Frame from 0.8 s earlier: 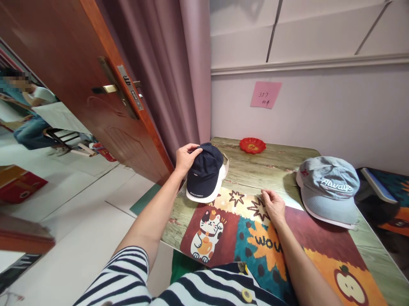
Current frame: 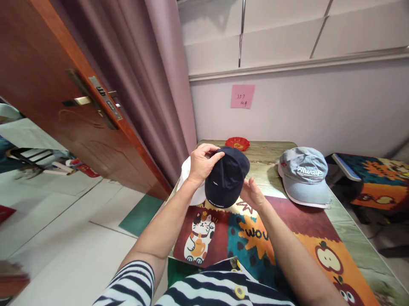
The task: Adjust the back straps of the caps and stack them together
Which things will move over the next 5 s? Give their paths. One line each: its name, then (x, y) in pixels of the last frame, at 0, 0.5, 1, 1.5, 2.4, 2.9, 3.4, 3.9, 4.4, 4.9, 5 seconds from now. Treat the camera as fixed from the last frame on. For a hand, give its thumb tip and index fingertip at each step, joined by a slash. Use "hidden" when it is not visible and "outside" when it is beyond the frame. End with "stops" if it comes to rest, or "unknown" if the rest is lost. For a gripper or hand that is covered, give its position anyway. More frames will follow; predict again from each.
navy baseball cap: (227, 176) (235, 192) (233, 192) (241, 185) (242, 170) (240, 184) (238, 185) (242, 187) (238, 191) stops
left hand: (224, 153)/(221, 151) (212, 174)/(225, 178) (202, 166)/(222, 167) (224, 166)/(226, 164) (230, 161)/(230, 158) (229, 179)/(230, 172) (229, 176)/(231, 173) (230, 178)/(231, 175) (232, 180)/(231, 172) (234, 182)/(230, 185) (235, 181)/(230, 184)
right hand: (249, 178)/(233, 177) (248, 172)/(238, 173) (266, 173)/(250, 172) (263, 168)/(259, 164) (264, 162)/(265, 163) (251, 178)/(251, 176) (246, 176)/(247, 177) (254, 171)/(255, 172) (235, 178)/(236, 179) stops

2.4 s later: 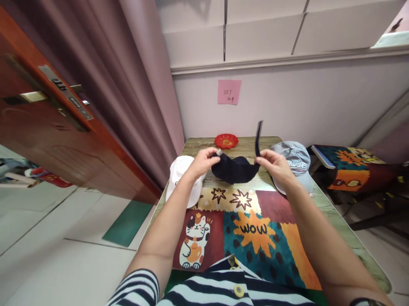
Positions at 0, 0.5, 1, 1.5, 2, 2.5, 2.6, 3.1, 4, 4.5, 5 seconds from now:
navy baseball cap: (235, 169) (232, 182) (231, 184) (235, 185) (231, 190) stops
left hand: (221, 160)/(221, 157) (222, 179)/(222, 171) (221, 176)/(223, 172) (223, 177)/(223, 174) (225, 180)/(223, 171) (227, 181)/(222, 184) (228, 180)/(223, 183) (225, 178)/(220, 181) (223, 182)/(222, 180) (225, 180)/(223, 179) (228, 181)/(225, 181)
right hand: (256, 159)/(257, 160) (243, 176)/(243, 174) (239, 175)/(239, 175) (246, 169)/(246, 170) (228, 178)/(229, 178) (226, 177)/(227, 180) (226, 177)/(226, 180) (238, 173)/(235, 174) (231, 179)/(233, 186) stops

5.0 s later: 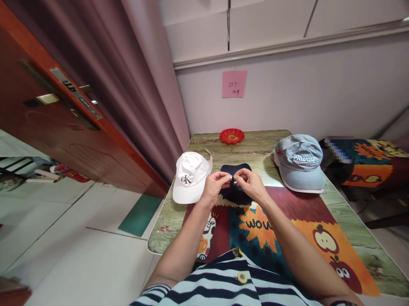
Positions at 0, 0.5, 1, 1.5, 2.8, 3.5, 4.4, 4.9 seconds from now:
left hand: (233, 177)/(230, 177) (234, 177)/(230, 177) (233, 178)/(229, 178) (235, 181)/(230, 180) (234, 182)/(237, 181) (229, 181)/(230, 183) (232, 186)/(232, 186) (234, 189)/(233, 190)
right hand: (236, 177)/(236, 180) (235, 176)/(236, 179) (240, 179)/(239, 183) (239, 176)/(237, 178) (238, 182)/(239, 186) (253, 173)/(247, 183) (245, 184)/(245, 188) (244, 187)/(248, 193)

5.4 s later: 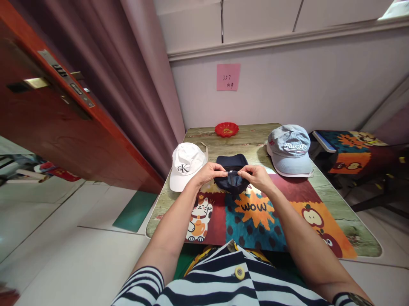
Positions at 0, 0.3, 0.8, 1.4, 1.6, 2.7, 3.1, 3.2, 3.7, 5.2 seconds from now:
navy baseball cap: (231, 175) (234, 173) (234, 173) (233, 171) (228, 158) (235, 179) (221, 161) (222, 159) (252, 126) (290, 143)
left hand: (228, 175)/(227, 176) (215, 160)/(219, 165) (225, 174)/(226, 172) (220, 169)/(222, 168) (207, 143)/(211, 147) (208, 158)/(229, 161) (200, 148)/(216, 145) (202, 148)/(217, 145) (237, 183)/(237, 184) (234, 188)/(237, 188)
right hand: (238, 172)/(241, 177) (259, 160)/(252, 160) (257, 176)/(246, 167) (250, 170)/(244, 169) (247, 156)/(243, 157) (256, 151)/(238, 154) (251, 168)/(244, 167) (250, 168)/(243, 166) (272, 133)/(272, 130) (298, 161)/(300, 158)

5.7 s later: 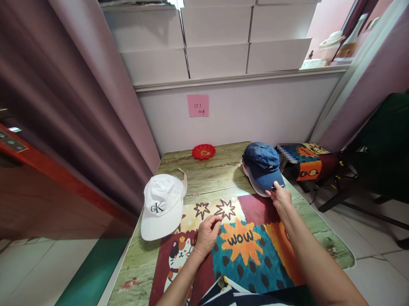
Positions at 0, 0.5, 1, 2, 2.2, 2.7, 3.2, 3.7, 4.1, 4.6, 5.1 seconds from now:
white cap with CK logo: (162, 206) (162, 206) (162, 206) (162, 206) (162, 206) (165, 206) (165, 203) (196, 192) (213, 190) (216, 203) (222, 207)
left hand: (219, 222)/(223, 222) (220, 223)/(224, 222) (220, 223)/(224, 222) (223, 228)/(227, 227) (215, 219)/(216, 219) (159, 191)/(152, 189) (155, 184)/(155, 186) (183, 172)/(179, 175) (197, 180)/(194, 180) (187, 195)/(199, 185) (193, 199)/(204, 190)
right hand: (273, 183)/(275, 184) (272, 185)/(274, 189) (274, 190)/(275, 195) (262, 189)/(281, 176) (247, 194)/(254, 178) (227, 190)/(226, 190) (226, 190)/(225, 191) (223, 198)/(216, 197) (225, 196)/(220, 192) (230, 193)/(220, 196) (245, 187)/(227, 187)

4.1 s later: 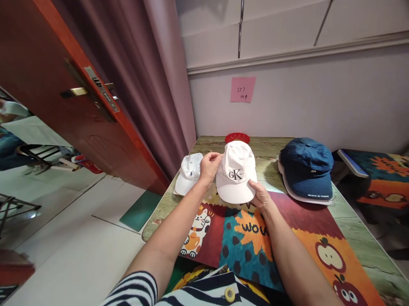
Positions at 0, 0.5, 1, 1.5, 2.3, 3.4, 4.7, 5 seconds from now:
white cap with CK logo: (236, 172) (237, 184) (242, 190) (239, 180) stops
left hand: (223, 157)/(220, 157) (211, 168)/(224, 164) (216, 174)/(227, 169) (223, 155)/(226, 155) (219, 173)/(220, 168) (232, 177)/(226, 172) (235, 173)/(230, 173) (231, 171)/(228, 172)
right hand: (248, 181)/(243, 176) (254, 180)/(242, 180) (273, 178)/(252, 173) (261, 177)/(257, 171) (261, 165)/(258, 168) (250, 171)/(247, 168) (235, 168)/(236, 171) (242, 165)/(241, 168)

